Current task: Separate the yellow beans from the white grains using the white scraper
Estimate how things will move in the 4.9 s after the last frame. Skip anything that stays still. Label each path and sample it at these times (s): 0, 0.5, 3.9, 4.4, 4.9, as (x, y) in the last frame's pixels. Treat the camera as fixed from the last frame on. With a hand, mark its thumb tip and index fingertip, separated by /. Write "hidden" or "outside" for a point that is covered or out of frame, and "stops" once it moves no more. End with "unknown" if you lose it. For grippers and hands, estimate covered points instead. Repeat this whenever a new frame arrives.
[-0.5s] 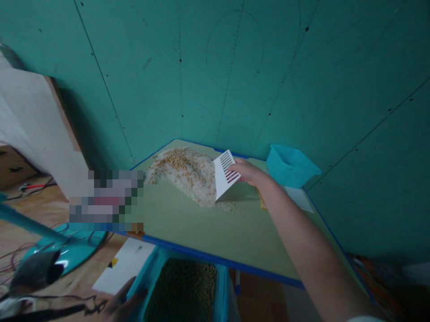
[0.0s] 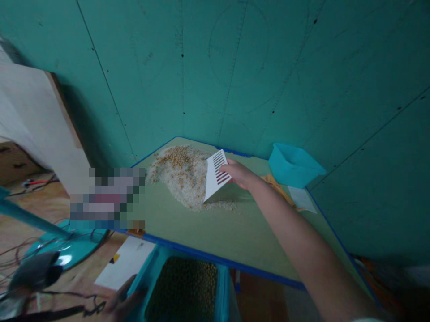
white slotted scraper: (216, 174) (209, 176) (263, 163) (234, 167) (216, 190)
right hand: (219, 171)/(215, 167) (213, 172)/(209, 167) (270, 158)/(266, 159) (243, 160)/(239, 159) (227, 178)/(222, 178)

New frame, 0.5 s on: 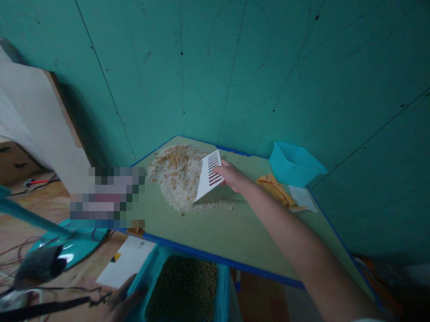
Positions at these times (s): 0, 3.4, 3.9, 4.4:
white slotted scraper: (209, 175) (263, 163) (234, 166) (216, 189)
right hand: (213, 172)/(209, 167) (271, 157)/(266, 158) (243, 159)/(239, 158) (227, 177)/(222, 178)

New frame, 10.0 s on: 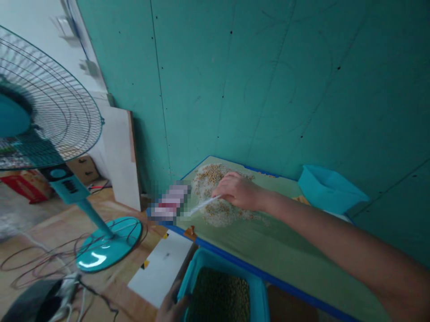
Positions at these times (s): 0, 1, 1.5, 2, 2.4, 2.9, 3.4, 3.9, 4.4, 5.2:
white slotted scraper: (204, 205) (230, 218) (223, 214) (229, 223) (231, 227) (237, 243) (241, 218) (236, 222) (234, 232) (250, 256)
blue tub of green and yellow beans: (220, 292) (222, 300) (222, 302) (221, 303) (219, 295) (211, 293) stops
pile of white grains and yellow beans: (214, 190) (221, 189) (220, 190) (222, 193) stops
left hand: (183, 291)/(184, 282) (189, 286)/(191, 274) (194, 293)/(192, 276) (192, 291)/(190, 277) (184, 282)/(184, 271) (178, 273)/(178, 259) (183, 276)/(183, 261) stops
right hand: (219, 198)/(212, 200) (252, 208)/(243, 211) (247, 210)/(237, 210) (255, 218)/(244, 220) (259, 225)/(247, 226) (266, 246)/(253, 248) (265, 222)/(258, 221) (257, 224)/(250, 224) (259, 234)/(251, 236) (282, 256)/(271, 265)

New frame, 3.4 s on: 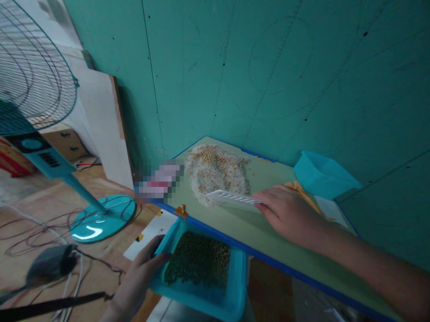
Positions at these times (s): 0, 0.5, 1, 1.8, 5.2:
white slotted scraper: (233, 199) (228, 203) (225, 212) (240, 235) (215, 189)
blue tub of green and yellow beans: (201, 267) (202, 269) (200, 268) (202, 268) (210, 265)
pile of white grains and yellow beans: (215, 173) (215, 173) (216, 176) (216, 176) (216, 163)
left hand: (170, 251)/(172, 238) (172, 252)/(172, 240) (171, 252)/(172, 241) (173, 250)/(174, 240) (178, 256)/(176, 245)
right hand: (258, 203)/(251, 203) (249, 206)/(242, 205) (251, 215)/(242, 216) (273, 237)/(260, 245) (239, 197)/(227, 193)

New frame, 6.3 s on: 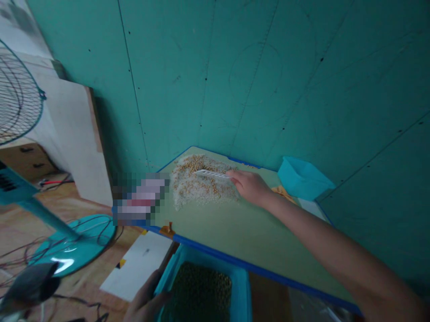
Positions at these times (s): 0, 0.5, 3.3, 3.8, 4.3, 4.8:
white slotted scraper: (214, 176) (211, 190) (222, 191) stops
blue tub of green and yellow beans: (202, 290) (204, 291) hidden hidden hidden (215, 296)
pile of white grains and yellow beans: (200, 179) (201, 179) (210, 173) stops
right hand: (234, 180)/(224, 177) (233, 194)/(222, 190) (234, 189)/(223, 183) (234, 190)/(223, 184) stops

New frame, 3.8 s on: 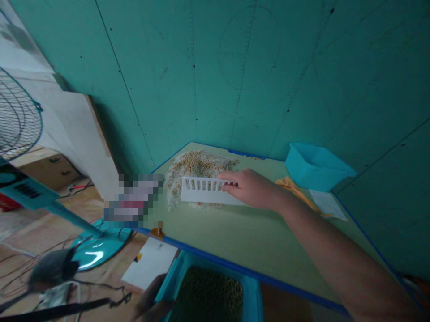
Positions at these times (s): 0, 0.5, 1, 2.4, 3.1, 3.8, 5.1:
white slotted scraper: (212, 191) (211, 191) (211, 193) (208, 202) (214, 220) (241, 185) (234, 201)
right hand: (225, 188)/(214, 181) (224, 189)/(214, 184) (224, 190)/(213, 184) (219, 198)/(211, 195) (226, 209)/(224, 206) (250, 178)/(246, 177) (241, 191)/(239, 190)

